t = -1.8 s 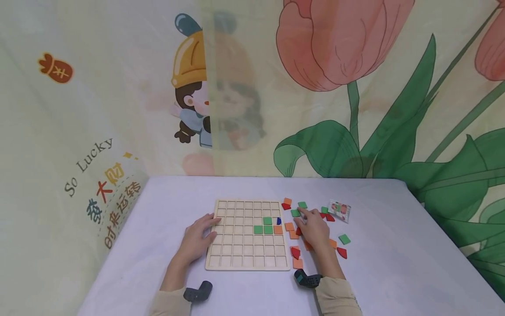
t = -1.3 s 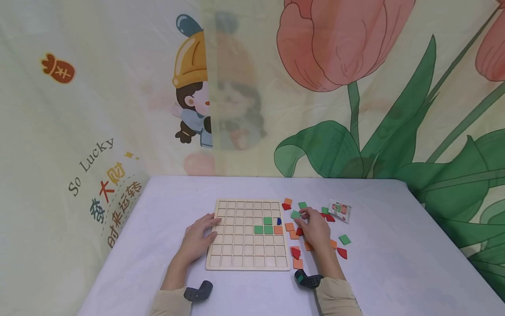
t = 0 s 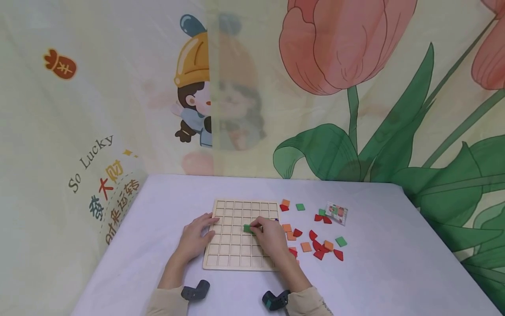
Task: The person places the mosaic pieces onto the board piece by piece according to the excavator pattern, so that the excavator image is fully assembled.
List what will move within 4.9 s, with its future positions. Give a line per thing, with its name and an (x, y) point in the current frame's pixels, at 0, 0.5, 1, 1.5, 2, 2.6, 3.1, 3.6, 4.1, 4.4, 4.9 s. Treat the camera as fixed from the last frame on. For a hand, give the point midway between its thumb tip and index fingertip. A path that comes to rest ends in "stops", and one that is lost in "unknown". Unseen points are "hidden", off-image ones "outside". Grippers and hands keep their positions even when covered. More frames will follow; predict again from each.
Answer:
green square tile: (300, 207) (300, 207) (300, 207) (300, 207) (300, 207) (300, 207) (298, 210) (300, 211) (297, 212) (295, 214) (252, 221)
right hand: (248, 228) (246, 229) (246, 229) (245, 231) (256, 222) (300, 208) (296, 212) (295, 212) (296, 213) (292, 211) (251, 218)

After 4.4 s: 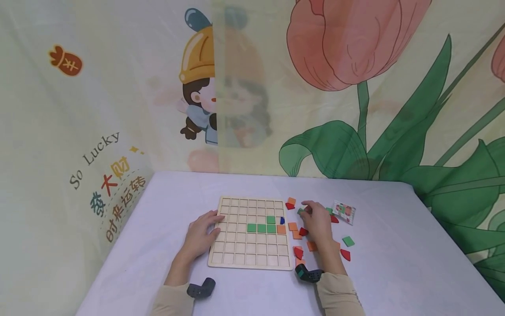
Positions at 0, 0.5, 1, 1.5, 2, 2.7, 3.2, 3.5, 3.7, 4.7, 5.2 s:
green square tile: (301, 212) (258, 220) (254, 219) stops
red quarter-circle tile: (304, 232) (304, 232) (304, 232) (304, 232) (304, 232) (304, 232) (304, 232) (304, 232) (303, 231) (278, 217) (265, 217)
right hand: (298, 209) (256, 216) (252, 217) (250, 217) (252, 220) (271, 213) (311, 219) (307, 227) (300, 233) (277, 216) (264, 215)

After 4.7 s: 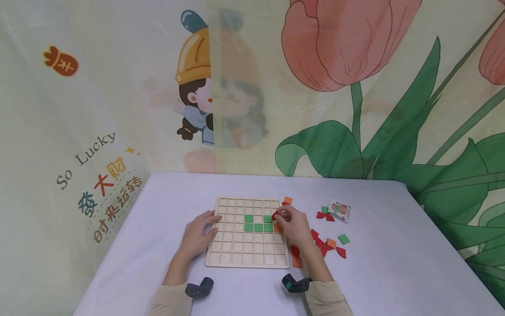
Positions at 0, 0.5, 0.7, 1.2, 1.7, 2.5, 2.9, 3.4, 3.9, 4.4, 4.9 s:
red quarter-circle tile: (275, 217) (261, 217) stops
red quarter-circle tile: (286, 204) (286, 204) (286, 204) (286, 204) (286, 204) (287, 212) (288, 211) (296, 213) (284, 214) (262, 221) (251, 228)
right hand: (274, 215) (261, 215) (259, 216) (259, 218) (262, 215) (288, 216) (286, 213) (289, 213) (277, 216) (259, 224) (249, 228)

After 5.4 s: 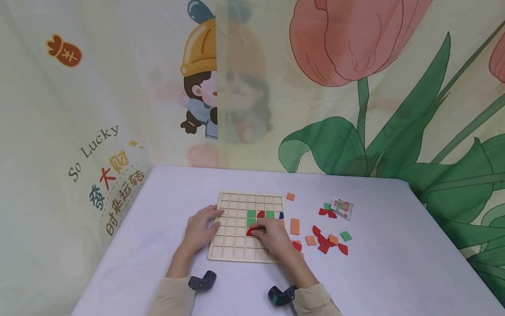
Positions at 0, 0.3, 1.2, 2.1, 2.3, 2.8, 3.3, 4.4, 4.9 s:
orange square tile: (295, 222) (295, 222) (292, 221) (294, 217) (279, 219) (262, 231) stops
right hand: (248, 232) (249, 232) (281, 219) (290, 218) (275, 219) (259, 231) (261, 231) (293, 226) (294, 221)

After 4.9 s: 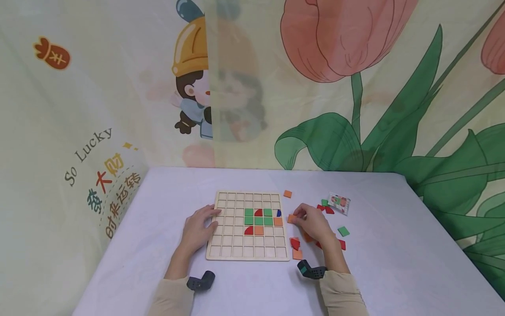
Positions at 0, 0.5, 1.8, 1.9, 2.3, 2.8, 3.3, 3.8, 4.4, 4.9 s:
orange square tile: (292, 219) (272, 222) (269, 230) stops
red quarter-circle tile: (320, 207) (320, 207) (320, 207) (320, 207) (319, 207) (310, 213) (311, 211) (293, 218) (278, 229) (278, 230)
green square tile: (324, 202) (324, 202) (324, 202) (324, 202) (323, 202) (304, 205) stops
right hand: (291, 218) (272, 222) (305, 206) (318, 206) (318, 209) (303, 213) (305, 212) (289, 218) (274, 229) (275, 232)

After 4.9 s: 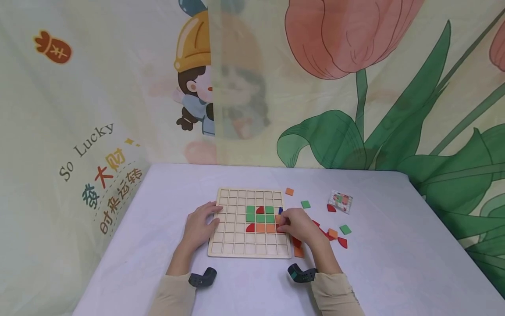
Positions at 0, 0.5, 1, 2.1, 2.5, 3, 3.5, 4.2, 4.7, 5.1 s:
red quarter-circle tile: (331, 208) (329, 208) (328, 208) (322, 213) (320, 210) (300, 217) (281, 234) stops
right hand: (277, 230) (304, 207) (329, 210) (317, 216) (316, 212) (298, 217) (280, 234) (279, 239) (296, 224) (331, 227)

